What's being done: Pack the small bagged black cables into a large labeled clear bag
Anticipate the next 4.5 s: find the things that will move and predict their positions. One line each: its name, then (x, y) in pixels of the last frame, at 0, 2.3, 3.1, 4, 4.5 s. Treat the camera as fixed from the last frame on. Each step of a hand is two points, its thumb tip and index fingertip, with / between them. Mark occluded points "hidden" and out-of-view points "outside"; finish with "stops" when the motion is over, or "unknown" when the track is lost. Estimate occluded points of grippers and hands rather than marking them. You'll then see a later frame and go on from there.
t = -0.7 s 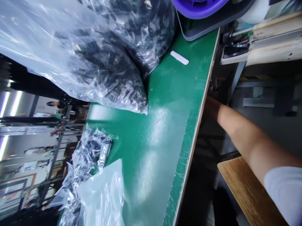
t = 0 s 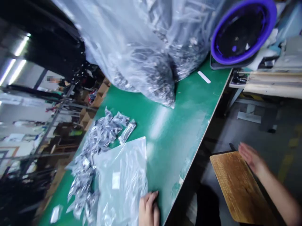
handful of small bagged black cables: hidden (65, 214) (83, 204) (57, 210) (45, 215)
handful of small bagged black cables: hidden hidden (92, 156) (76, 171) (84, 163)
left hand: (154, 200)/(157, 188) (69, 217)/(69, 215) (77, 209)/(86, 201) (51, 206)/(66, 197) (42, 211)/(54, 199)

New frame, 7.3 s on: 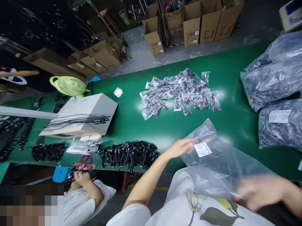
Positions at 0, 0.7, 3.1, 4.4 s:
large clear plastic bag with white label: (212, 160) (204, 144) stops
handful of small bagged black cables: hidden (182, 109) (191, 111) (193, 118)
handful of small bagged black cables: hidden (222, 105) (217, 109) (218, 109)
left hand: (193, 143)/(198, 140) (184, 116)/(184, 115) (193, 118)/(190, 119) (199, 118)/(198, 113)

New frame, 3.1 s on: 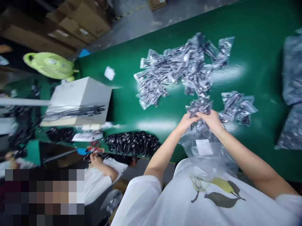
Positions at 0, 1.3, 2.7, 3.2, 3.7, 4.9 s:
large clear plastic bag with white label: (206, 149) (206, 149) (211, 153) (206, 156) (206, 166) (201, 147)
handful of small bagged black cables: (199, 107) (200, 117) (219, 195) (179, 157) hidden hidden
handful of small bagged black cables: (237, 108) (239, 106) (236, 117) (236, 117) (236, 117) (255, 107)
left hand: (200, 117)/(197, 117) (208, 118)/(208, 109) outside/(228, 225) outside (194, 174)/(201, 167) (223, 115)/(223, 115)
right hand: (196, 114)/(199, 111) (233, 111)/(231, 106) (215, 190)/(211, 180) (171, 157)/(176, 156) (210, 223)/(210, 217) (256, 108)/(248, 102)

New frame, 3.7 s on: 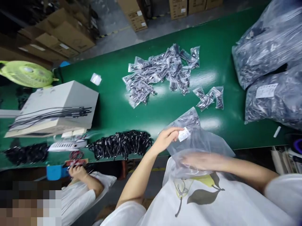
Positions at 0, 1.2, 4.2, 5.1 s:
large clear plastic bag with white label: (194, 143) (189, 133) (189, 133) (190, 136)
handful of small bagged black cables: (209, 98) (222, 90) hidden (203, 152)
left hand: (180, 132)/(186, 131) (202, 101)/(202, 101) (219, 185)/(253, 196) (203, 187)/(212, 175)
right hand: (195, 163)/(196, 164) (223, 91)/(218, 88) unknown

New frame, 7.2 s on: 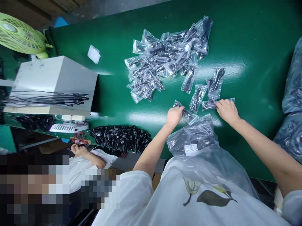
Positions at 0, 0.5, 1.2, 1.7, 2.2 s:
handful of small bagged black cables: (185, 113) (179, 111) (188, 99) (192, 96) (196, 101)
handful of small bagged black cables: (216, 104) (218, 115) (247, 80) (227, 70) (223, 98)
left hand: (180, 112)/(184, 109) (181, 114)/(179, 109) (193, 101)/(190, 99) (199, 96)/(196, 96) (199, 100)/(200, 99)
right hand: (217, 109)/(215, 104) (224, 120)/(221, 114) (232, 81)/(235, 82) (216, 81)/(220, 79) (216, 98)/(217, 94)

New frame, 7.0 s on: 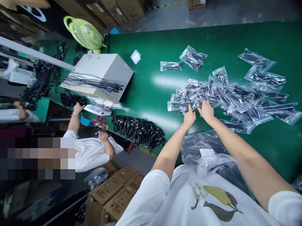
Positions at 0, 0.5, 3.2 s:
handful of small bagged black cables: (189, 109) (182, 119) (202, 136)
left hand: (195, 112)/(191, 106) (186, 123)/(181, 117) (194, 136)/(202, 126)
right hand: (200, 107)/(202, 103) (214, 130)/(207, 127) (191, 148)/(199, 129)

